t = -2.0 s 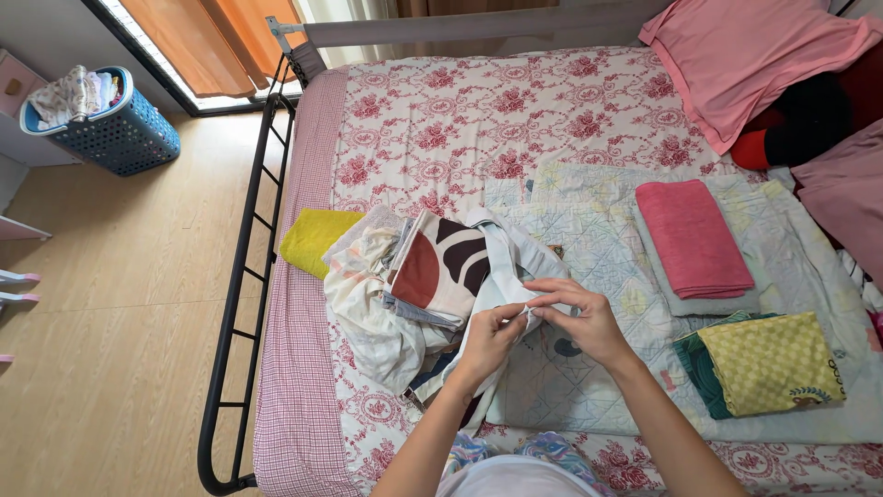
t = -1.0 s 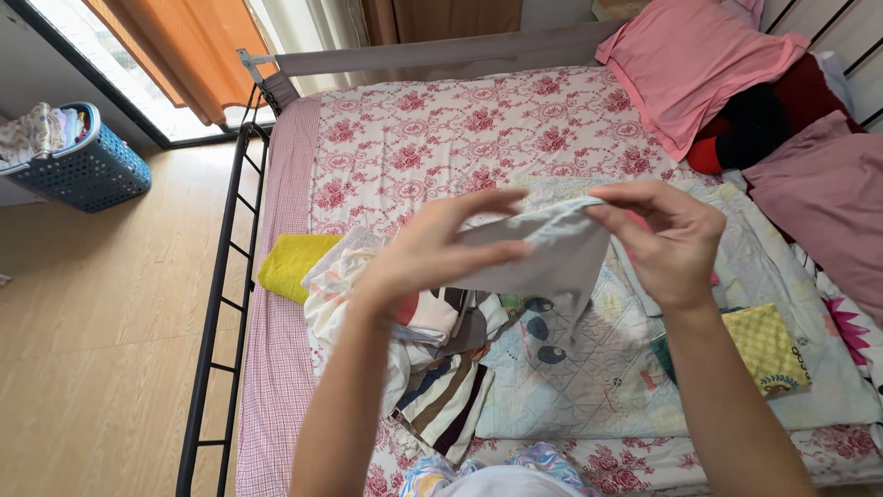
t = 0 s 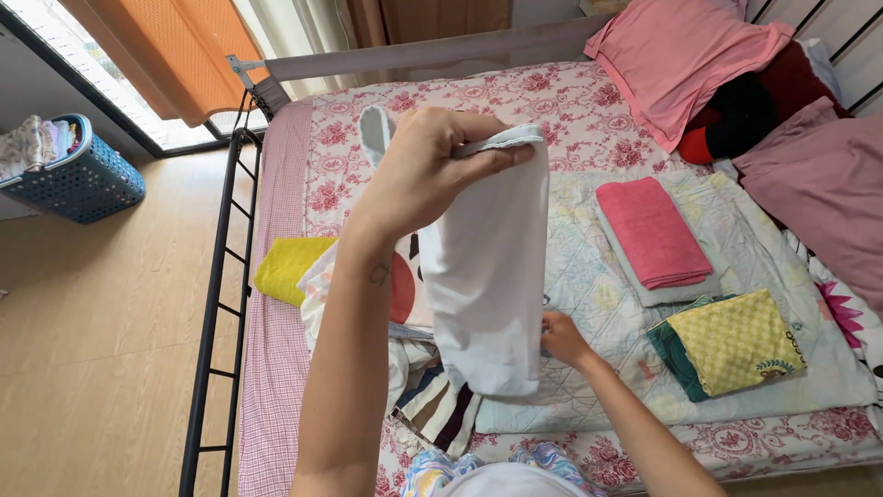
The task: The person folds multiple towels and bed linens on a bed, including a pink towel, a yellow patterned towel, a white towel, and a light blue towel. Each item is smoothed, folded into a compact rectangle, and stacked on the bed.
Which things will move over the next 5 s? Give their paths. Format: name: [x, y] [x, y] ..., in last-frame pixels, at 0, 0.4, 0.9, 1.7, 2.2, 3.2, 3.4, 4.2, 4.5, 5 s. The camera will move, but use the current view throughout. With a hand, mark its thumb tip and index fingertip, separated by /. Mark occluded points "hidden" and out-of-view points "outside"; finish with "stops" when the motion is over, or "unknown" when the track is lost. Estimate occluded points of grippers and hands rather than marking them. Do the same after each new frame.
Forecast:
white towel: [486, 269] [474, 269] [465, 254] [484, 294] [547, 321] [568, 307] [572, 299] [549, 291] [574, 308] [564, 300]
left hand: [518, 155]/[516, 145] [488, 178]/[480, 176] [459, 161]/[452, 164] [382, 211]/[410, 190] [522, 298]/[515, 295] [520, 329]/[522, 328] [506, 318]/[509, 319] [459, 281]/[455, 278] [489, 318]/[484, 313] [481, 255]/[457, 218]
right hand: [525, 334]/[518, 324] [531, 294]/[528, 285] [526, 320]/[537, 304] [606, 279]/[596, 287] [617, 267]/[604, 268] [634, 263]/[623, 266] [660, 250]/[650, 248] [640, 244]/[629, 239] [648, 249]/[638, 244] [685, 250]/[679, 244]

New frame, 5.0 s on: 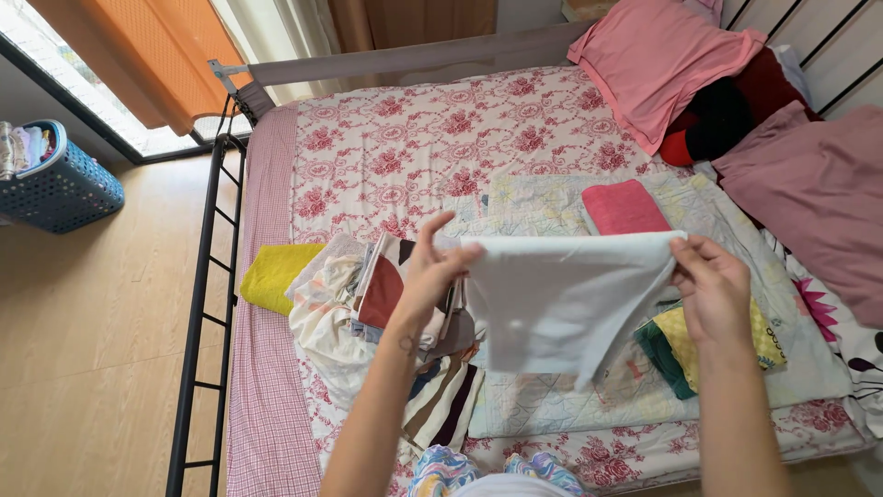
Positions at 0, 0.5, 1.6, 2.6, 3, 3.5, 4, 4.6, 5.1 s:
white towel: [559, 297] [536, 236] [513, 239] [500, 233] [413, 207] [417, 292] [416, 282] [423, 275] [419, 283]
left hand: [476, 253]/[451, 217] [470, 189]/[462, 146] [455, 197]/[451, 158] [420, 174]/[423, 173] [347, 271]/[335, 266] [367, 363]/[365, 354] [376, 282]/[370, 289] [371, 272]/[368, 273] [372, 286]/[354, 302]
right hand: [674, 245]/[669, 240] [650, 209]/[674, 178] [620, 216]/[630, 192] [576, 183]/[587, 168] [522, 255]/[520, 241] [495, 347]/[499, 340] [457, 276]/[457, 275] [467, 259]/[473, 261] [466, 281]/[481, 273]

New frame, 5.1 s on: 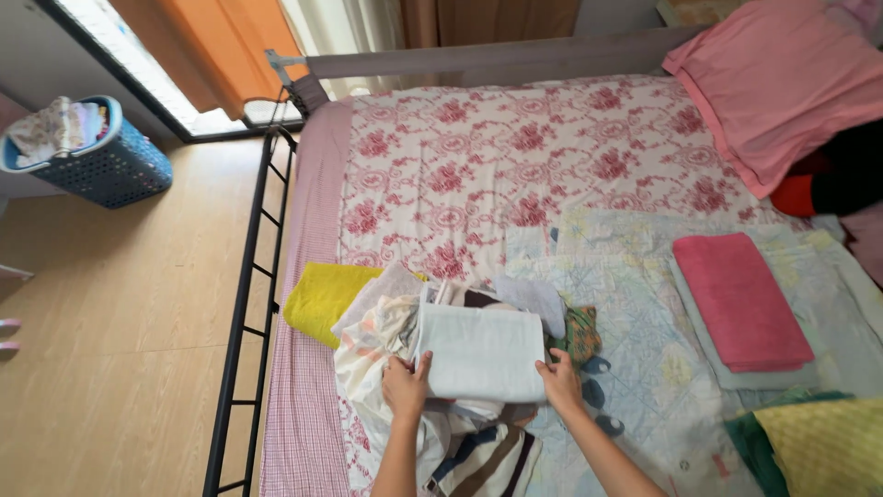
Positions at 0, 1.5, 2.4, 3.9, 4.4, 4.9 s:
white towel: [481, 353] [703, 439] outside outside outside outside
left hand: [429, 353]/[407, 368] [668, 429]/[662, 391] outside outside outside outside
right hand: [536, 358]/[554, 346] outside outside outside outside outside

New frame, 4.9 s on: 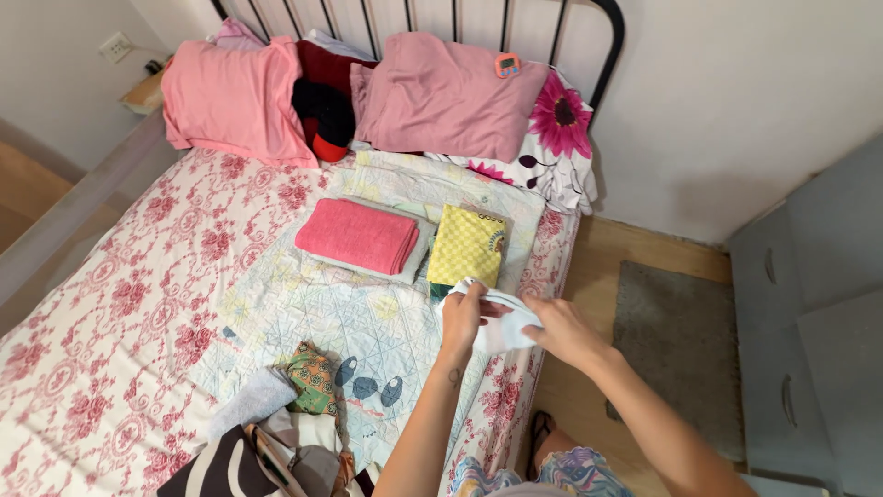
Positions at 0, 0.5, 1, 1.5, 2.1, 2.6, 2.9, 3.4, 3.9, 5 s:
white towel: [502, 322] [492, 293] [486, 175] [470, 235] [473, 244] [468, 244] [460, 245] [459, 238] stops
left hand: [479, 284]/[496, 297] [448, 257]/[455, 270] [442, 207]/[444, 220] [439, 267]/[434, 282] [456, 283]/[447, 275] [473, 277]/[448, 257] [469, 265]/[445, 251] [452, 257]/[409, 239] [359, 405]/[346, 411] outside
right hand: [523, 328]/[519, 295] [524, 281]/[522, 277] [522, 203]/[500, 189] [506, 265]/[483, 262] [488, 217]/[478, 213] [492, 254]/[461, 230] [468, 233]/[445, 223] [445, 249]/[405, 230] [379, 351]/[330, 337] outside

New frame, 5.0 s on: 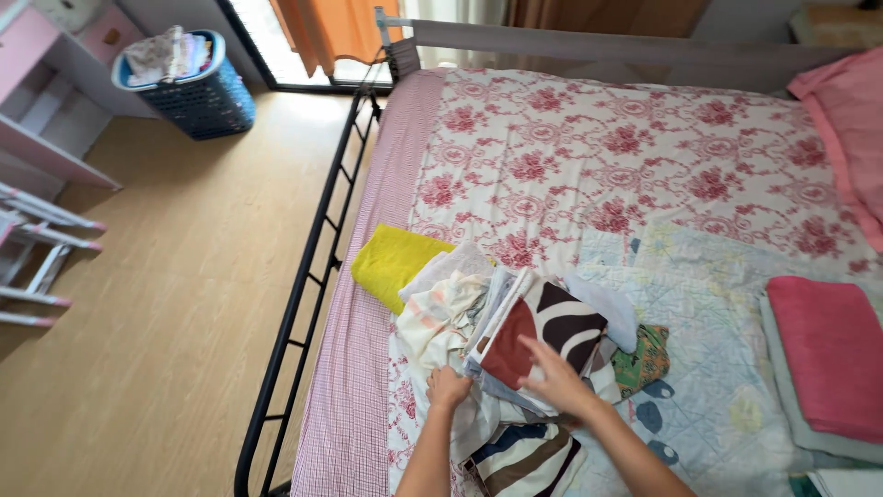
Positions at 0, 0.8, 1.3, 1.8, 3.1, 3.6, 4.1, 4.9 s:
light blue towel: [607, 309] [614, 295] [650, 313] [720, 387] [752, 487] [811, 438] outside outside
left hand: [469, 380]/[445, 367] [513, 371]/[514, 339] [573, 312]/[597, 317] [723, 398]/[733, 392] [741, 485]/[722, 427] [572, 349]/[571, 341] outside [557, 365]/[560, 359]
right hand: [523, 383]/[523, 337] [640, 335]/[626, 317] [709, 324]/[712, 313] [736, 421]/[737, 389] outside/[811, 469] outside outside unknown

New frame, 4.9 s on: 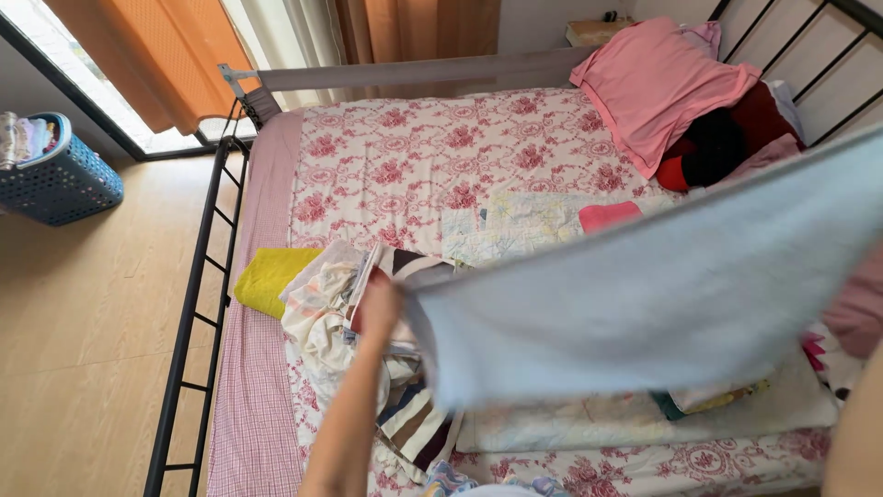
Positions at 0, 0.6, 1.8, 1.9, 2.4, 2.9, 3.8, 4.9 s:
light blue towel: [635, 311] [512, 316] [426, 335] [430, 323] [489, 299] [495, 348] [553, 291] [473, 265]
left hand: [395, 294]/[399, 292] [283, 313]/[294, 308] [327, 296]/[279, 280] [388, 282]/[356, 264] [452, 246]/[456, 246] [509, 276]/[513, 261] [436, 324]/[454, 296] [352, 255]/[352, 229]

